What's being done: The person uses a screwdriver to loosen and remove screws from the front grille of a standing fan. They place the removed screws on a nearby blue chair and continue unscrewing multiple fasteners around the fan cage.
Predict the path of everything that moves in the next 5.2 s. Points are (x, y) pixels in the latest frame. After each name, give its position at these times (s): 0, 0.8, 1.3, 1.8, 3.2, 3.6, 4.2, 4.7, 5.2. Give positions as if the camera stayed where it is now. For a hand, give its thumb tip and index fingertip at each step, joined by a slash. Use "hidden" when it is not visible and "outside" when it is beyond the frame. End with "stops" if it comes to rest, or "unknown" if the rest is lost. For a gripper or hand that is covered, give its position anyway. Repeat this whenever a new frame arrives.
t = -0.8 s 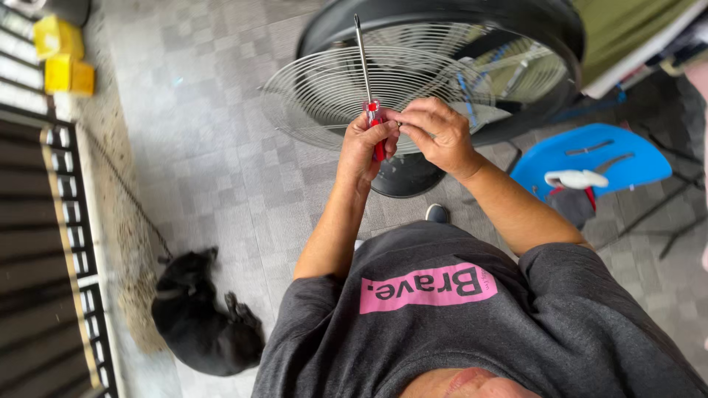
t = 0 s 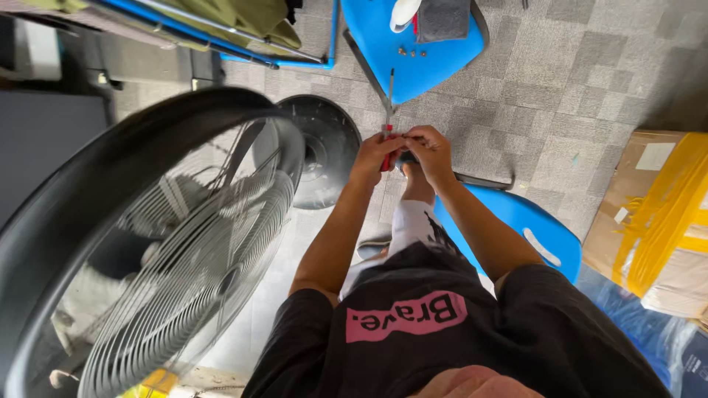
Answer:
red-handled screwdriver: (388, 124) (423, 121) (398, 136) (223, 308) (25, 384) outside outside (69, 394) outside
small metal screw: (404, 136) (449, 113) (427, 90) (427, 90) hidden hidden hidden hidden hidden
round wire fan grille: (227, 283) (227, 283) (227, 283) (227, 283) (178, 294) (172, 315) (158, 307) (165, 302) (160, 310)
left hand: (400, 139)/(401, 140) (429, 140)/(426, 138) (408, 152)/(402, 157) (243, 322)/(223, 316) (54, 366)/(53, 382) outside outside (93, 395)/(91, 397) outside
right hand: (408, 142)/(409, 137) (458, 99)/(461, 96) (445, 94)/(443, 89) (218, 232)/(210, 231) (58, 316)/(62, 314) (50, 335)/(27, 344) (35, 328)/(0, 325) (37, 328)/(15, 342) (27, 341)/(7, 354)

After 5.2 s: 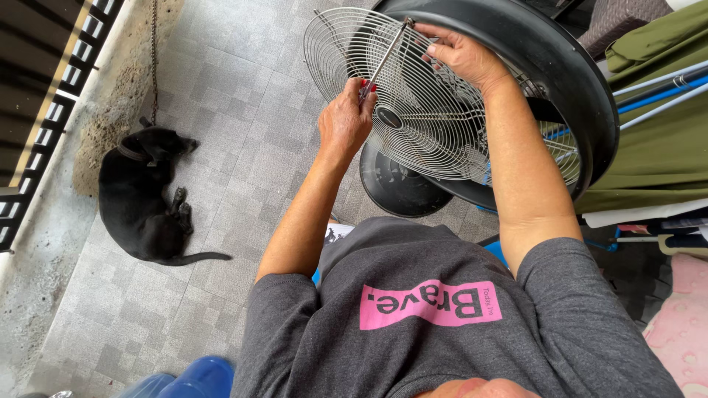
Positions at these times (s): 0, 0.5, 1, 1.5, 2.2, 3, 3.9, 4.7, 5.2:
left hand: (373, 93)/(362, 84) (374, 96)/(364, 89) (372, 94)/(362, 87) (365, 79)/(351, 90) (365, 74)/(352, 84) (358, 83)/(348, 80) (368, 80)/(369, 84) (376, 97)/(355, 88) (385, 95)/(361, 95)

